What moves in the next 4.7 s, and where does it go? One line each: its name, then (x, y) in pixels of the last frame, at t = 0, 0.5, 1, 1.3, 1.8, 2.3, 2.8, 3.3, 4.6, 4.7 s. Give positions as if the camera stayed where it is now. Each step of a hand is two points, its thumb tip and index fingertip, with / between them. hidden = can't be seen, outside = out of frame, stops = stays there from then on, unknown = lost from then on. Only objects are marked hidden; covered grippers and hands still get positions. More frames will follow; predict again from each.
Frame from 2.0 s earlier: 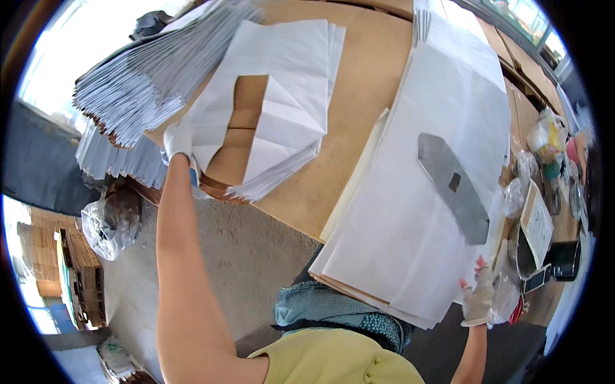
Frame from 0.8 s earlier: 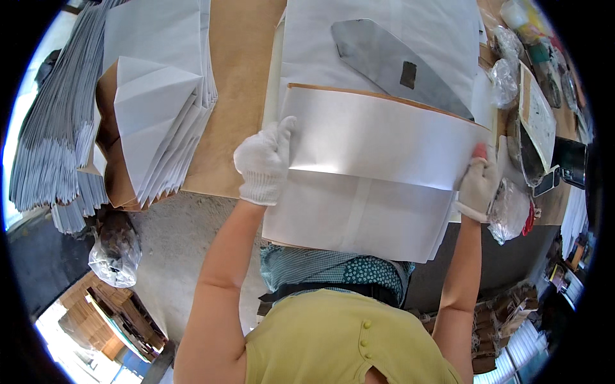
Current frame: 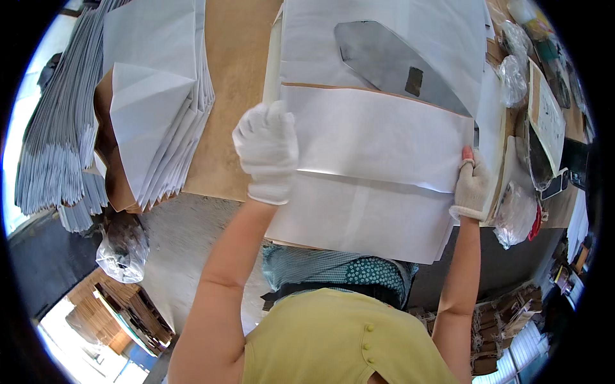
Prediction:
white paper bag with brown lining: (377, 101) (375, 96) (392, 101) (400, 88) (431, 162) (409, 141) (411, 159) (388, 152) (380, 123) (381, 119)
left hand: (294, 113)/(285, 113) (356, 140)/(347, 118) (350, 140)/(342, 117) (370, 115)/(383, 88) (371, 253)/(374, 246) (416, 185)/(411, 170) (430, 164)/(427, 160) (416, 131)/(406, 119) (388, 143)/(375, 94) (388, 143)/(375, 95)
right hand: (465, 150)/(464, 150) (395, 124)/(419, 93) (451, 145)/(466, 123) (472, 139)/(487, 123) (460, 177)/(462, 168) (468, 186)/(463, 177) (431, 206)/(441, 183) (387, 231)/(387, 206) (370, 237)/(358, 227) (377, 218)/(369, 205)

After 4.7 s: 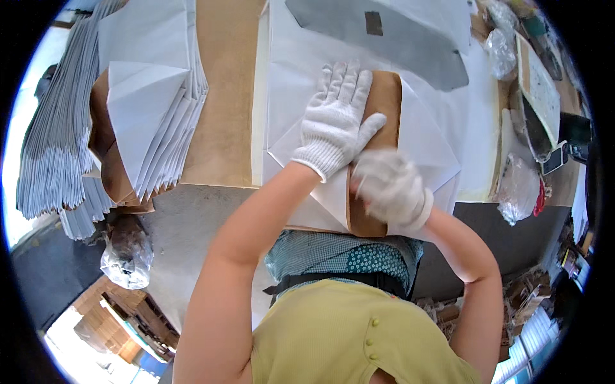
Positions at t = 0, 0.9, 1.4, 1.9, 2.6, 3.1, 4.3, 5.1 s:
gray metal template plate: (382, 32) (400, 143) (366, 154) (359, 151) (409, 143) (422, 162) (357, 147) (405, 63)
white paper bag with brown lining: (367, 96) (368, 99) (364, 117) (369, 114) (372, 109) (365, 106) (372, 58) (109, 58)
left hand: (376, 119)/(359, 73) (301, 177)/(295, 141) (285, 172)/(286, 159) (326, 186)/(328, 179) (342, 130)/(331, 90) (339, 144)/(352, 133) (256, 157)/(267, 145) (68, 133)/(76, 132)
right hand: (372, 197)/(362, 182) (486, 160)/(487, 142) (449, 159)/(454, 142) (436, 167)/(438, 143) (427, 160)/(432, 110) (421, 170)/(422, 138) (435, 166)/(444, 142) (491, 113)/(496, 98)

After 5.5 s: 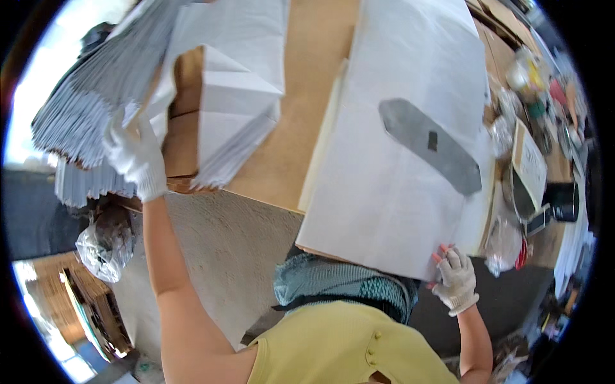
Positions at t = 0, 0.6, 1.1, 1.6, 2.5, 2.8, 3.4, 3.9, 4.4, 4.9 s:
white paper bag with brown lining: (396, 158) (402, 159) (399, 152) (404, 145) (426, 160) (418, 184) (413, 173) (401, 182) (398, 182) (397, 177)
left hand: (147, 119)/(132, 114) (337, 168)/(325, 174) (346, 152)/(343, 141) (385, 171)/(377, 153) (407, 221)/(417, 212) (366, 269)/(361, 262) (429, 216)/(430, 206) (426, 170)/(411, 168) (430, 169)/(419, 156) (361, 176)/(360, 148)
right hand: (436, 279)/(440, 257) (499, 209)/(496, 200) (462, 193)/(458, 199) (401, 168)/(411, 144) (457, 196)/(465, 194) (468, 205)/(469, 195) (453, 230)/(456, 216) (425, 235)/(433, 216) (411, 222)/(430, 193) (411, 184)/(422, 157)

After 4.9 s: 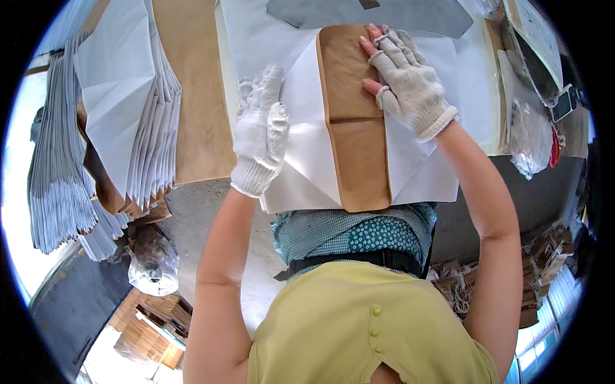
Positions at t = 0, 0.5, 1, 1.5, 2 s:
gray metal template plate: (371, 10) (371, 10) outside (401, 110) (356, 121)
white paper bag with brown lining: (346, 82) (347, 79) (345, 54) (342, 67) (340, 75)
left hand: (286, 105)/(273, 72) (335, 106)/(304, 62) (334, 118)/(300, 72) (294, 155)/(276, 122) (271, 149)/(268, 139)
right hand: (370, 83)/(368, 43) (375, 214)/(353, 199) (446, 21)/(453, 2) (495, 110)/(495, 91) (447, 115)/(452, 98)

